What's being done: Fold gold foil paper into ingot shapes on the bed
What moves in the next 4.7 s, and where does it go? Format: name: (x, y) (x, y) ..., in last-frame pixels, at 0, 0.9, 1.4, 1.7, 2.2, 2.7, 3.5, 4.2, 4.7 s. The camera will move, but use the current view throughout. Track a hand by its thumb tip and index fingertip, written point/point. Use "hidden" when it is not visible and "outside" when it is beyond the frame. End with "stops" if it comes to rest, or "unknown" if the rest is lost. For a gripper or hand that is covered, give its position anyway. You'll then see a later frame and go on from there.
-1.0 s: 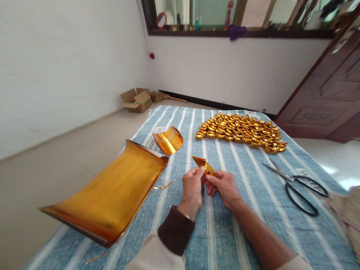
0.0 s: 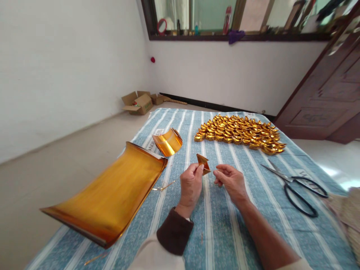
small folded gold foil ingot: (203, 164) (217, 174) (217, 173) (211, 179) (208, 178) (209, 175) (212, 171) stops
left hand: (205, 166)/(206, 169) (219, 177)/(222, 177) (211, 170)/(207, 162) (210, 170)/(212, 173) (211, 171)/(211, 173) (210, 172)/(210, 175) (214, 173)/(214, 178) stops
right hand: (213, 171)/(215, 169) (218, 175)/(218, 178) (221, 175)/(215, 175) (217, 182)/(207, 181) (212, 186)/(206, 186) (209, 188)/(206, 187) (213, 176)/(212, 183) (212, 185)/(208, 185) (210, 185)/(207, 183)

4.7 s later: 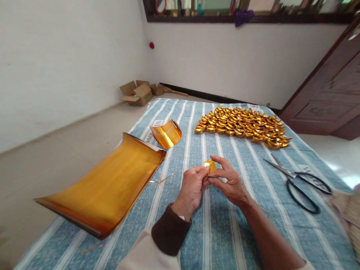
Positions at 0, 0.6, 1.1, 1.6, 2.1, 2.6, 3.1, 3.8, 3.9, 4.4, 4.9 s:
left hand: (213, 167)/(212, 172) (212, 165)/(212, 168) (211, 163)/(213, 167) (212, 164)/(214, 167) (212, 163)/(215, 169) (212, 162)/(215, 167) (213, 165)/(215, 170) (213, 165)/(214, 171) (211, 164)/(212, 169) (207, 163)/(208, 172) (212, 164)/(212, 172)
right hand: (209, 179)/(205, 178) (213, 170)/(211, 176) (213, 168)/(212, 173) (215, 167)/(214, 174) (214, 168)/(214, 176) (214, 171)/(211, 175) (213, 171)/(213, 177) (211, 169)/(213, 173) (211, 169)/(214, 168) (205, 172)/(206, 180) (207, 171)/(210, 178)

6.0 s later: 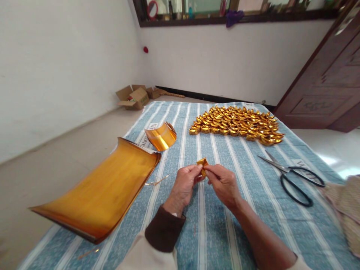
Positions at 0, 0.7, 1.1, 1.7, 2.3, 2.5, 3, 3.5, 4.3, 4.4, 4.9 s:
right hand: (207, 171)/(201, 172) (205, 172)/(203, 164) (206, 172)/(203, 164) (206, 171)/(202, 164) (207, 171)/(204, 162) (208, 172)/(203, 163) (208, 171)/(204, 164) (208, 171)/(204, 164) (209, 172)/(204, 165) (209, 173)/(204, 166) (210, 173)/(205, 169)

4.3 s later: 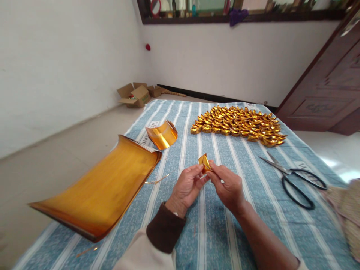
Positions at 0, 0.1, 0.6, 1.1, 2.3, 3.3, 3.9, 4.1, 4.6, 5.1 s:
left hand: (204, 166)/(206, 167) (205, 165)/(208, 165) (206, 166)/(210, 163) (207, 166)/(211, 164) (207, 166)/(210, 164) (207, 167)/(209, 166) (197, 164)/(202, 163) (202, 167)/(205, 164) (206, 170)/(207, 164) (202, 163)/(205, 163)

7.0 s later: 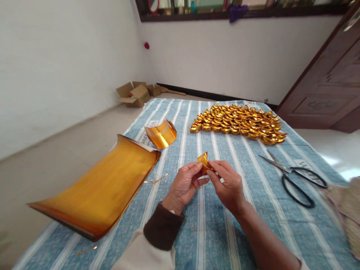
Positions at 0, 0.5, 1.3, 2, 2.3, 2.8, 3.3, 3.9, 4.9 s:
small folded gold foil ingot: (204, 161) (204, 161) (205, 162) (205, 162) (205, 162) (205, 162) (211, 172) (213, 174) (206, 164)
left hand: (203, 164)/(206, 163) (204, 165)/(206, 165) (205, 166)/(206, 165) (205, 165)/(206, 164) (206, 165)/(207, 164) (204, 165)/(206, 164) (210, 171)/(213, 172) (211, 172)/(215, 174) (204, 164)/(207, 162)
right hand: (211, 170)/(205, 163) (211, 170)/(204, 166) (210, 170)/(206, 170) (210, 170)/(204, 165) (210, 170)/(206, 168) (209, 170)/(207, 170) (216, 165)/(213, 162) (215, 166)/(214, 166) (210, 174)/(209, 162)

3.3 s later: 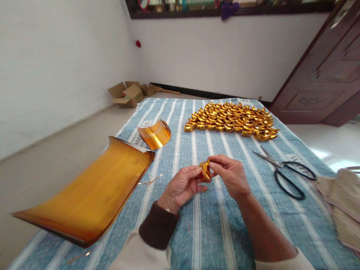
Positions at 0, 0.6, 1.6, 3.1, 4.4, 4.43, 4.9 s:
small folded gold foil ingot: (205, 171) (206, 173) (200, 163) (196, 162) (198, 131) (198, 132) hidden
left hand: (204, 170)/(207, 171) (205, 172)/(209, 173) (198, 164)/(201, 161) (200, 166)/(203, 165) (196, 168)/(199, 169) stops
right hand: (209, 164)/(207, 161) (208, 165)/(208, 165) (204, 174)/(203, 161) (206, 164)/(205, 165) (204, 132)/(203, 137) (203, 132)/(203, 136) unknown

